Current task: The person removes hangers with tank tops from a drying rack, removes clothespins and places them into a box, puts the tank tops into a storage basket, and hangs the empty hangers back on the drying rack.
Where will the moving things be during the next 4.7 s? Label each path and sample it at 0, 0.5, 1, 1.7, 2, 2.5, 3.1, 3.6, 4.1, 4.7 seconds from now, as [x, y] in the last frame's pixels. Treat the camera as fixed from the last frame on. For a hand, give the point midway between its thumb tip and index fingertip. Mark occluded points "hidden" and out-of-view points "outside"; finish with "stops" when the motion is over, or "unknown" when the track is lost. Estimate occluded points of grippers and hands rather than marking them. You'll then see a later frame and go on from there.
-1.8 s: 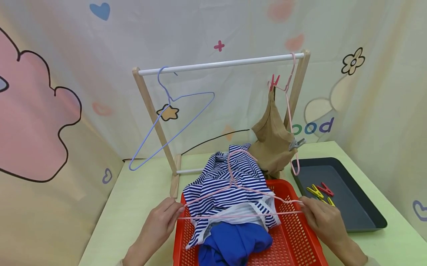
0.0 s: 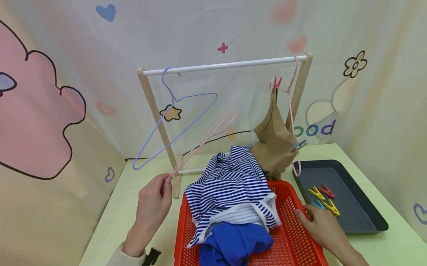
pink wire hanger: [207, 137] [207, 113] [208, 101] [215, 106] [218, 109] [213, 116] stops
left hand: [176, 176] [183, 157] [190, 144] [195, 143] [194, 147] [166, 166] [188, 200] stops
right hand: [294, 206] [294, 206] [294, 206] [294, 206] [294, 205] [294, 205] [293, 206] [294, 206] [282, 198] [232, 167]

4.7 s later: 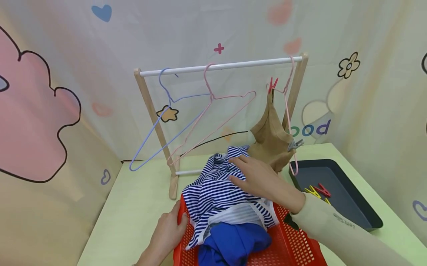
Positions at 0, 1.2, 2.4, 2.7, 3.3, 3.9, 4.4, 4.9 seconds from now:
navy and white striped tank top: [225, 194] [227, 194] [225, 207] [233, 211] [233, 212] [232, 210] [233, 214] [229, 225]
right hand: [230, 167] [224, 169] [233, 216] [225, 178] [220, 175] [222, 174] [227, 186] [241, 226]

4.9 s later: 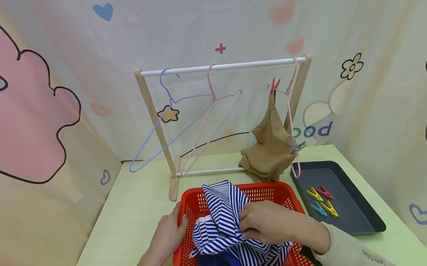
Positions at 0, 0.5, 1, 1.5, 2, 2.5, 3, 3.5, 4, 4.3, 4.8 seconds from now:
navy and white striped tank top: [231, 229] [233, 231] [248, 231] stops
pink wire hanger: [290, 117] [290, 117] [290, 117] [290, 117] [290, 117] [290, 117] [290, 117] [290, 117] [290, 117] [290, 117] [282, 115]
brown tank top: [271, 147] [271, 147] [271, 147] [271, 147] [271, 147] [271, 147] [271, 147] [271, 147] [271, 147] [273, 135] [271, 131]
gray clothespin: [298, 147] [298, 147] [298, 147] [298, 147] [298, 147] [298, 147] [298, 147] [298, 147] [298, 147] [298, 147] [282, 146]
left hand: [189, 204] [190, 204] [189, 204] [189, 204] [188, 204] [207, 205] [247, 188] [279, 163] [296, 149] [292, 148] [279, 145]
right hand: [242, 230] [249, 248] [259, 222] [286, 205] [292, 211] [292, 216] stops

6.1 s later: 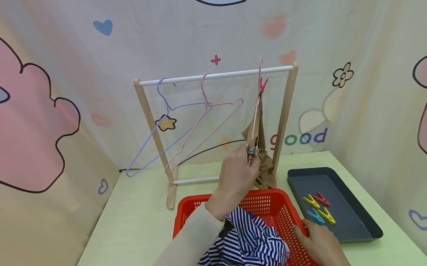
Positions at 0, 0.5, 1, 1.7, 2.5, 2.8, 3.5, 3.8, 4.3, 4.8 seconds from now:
pink wire hanger: [257, 112] [237, 119] [236, 135] [235, 170] [238, 200] stops
brown tank top: [260, 153] [249, 157] [242, 170] [239, 185] [235, 198] stops
red clothespin: [263, 86] [255, 90] [266, 111] [280, 157] [283, 198] stops
gray clothespin: [252, 151] [217, 165] [194, 179] [174, 191] [180, 207] [182, 210] stops
left hand: [254, 156] [225, 169] [206, 179] [187, 194] [188, 209] [191, 211] stops
right hand: [290, 223] [291, 222] [291, 222] [291, 222] [291, 220] [291, 221] [296, 201] [286, 194] stops

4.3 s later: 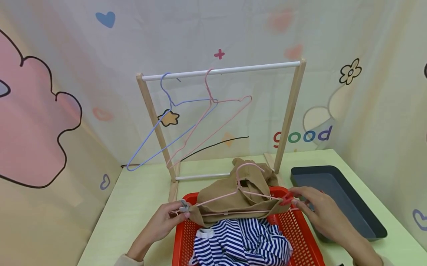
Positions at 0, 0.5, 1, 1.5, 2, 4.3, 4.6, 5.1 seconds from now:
red clothespin: [287, 199] [288, 200] [289, 199] [290, 196] [295, 193] [341, 219] stops
left hand: [194, 208] [194, 209] [194, 210] [194, 209] [195, 209] [194, 209] [190, 205] [187, 203]
right hand: [288, 193] [289, 194] [290, 191] [292, 190] [297, 185] [327, 202] [313, 193] [276, 196]

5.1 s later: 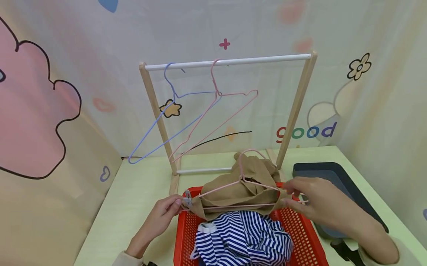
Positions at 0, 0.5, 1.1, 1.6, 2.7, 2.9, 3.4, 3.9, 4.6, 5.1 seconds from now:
pink wire hanger: [243, 191] [240, 190] [243, 190] [243, 191] [256, 187] [214, 192] [243, 192] stops
brown tank top: [241, 192] [214, 198] [253, 185] [252, 185] [259, 177] [218, 201] [242, 194] stops
gray clothespin: [187, 199] [187, 199] [187, 197] [187, 201] [188, 178] [213, 168] [289, 142] [319, 150] [331, 168] hidden
right hand: [280, 193] [216, 189] [191, 193] [190, 193] [191, 177] [216, 169] [287, 143] [314, 148] [322, 166] [328, 181]

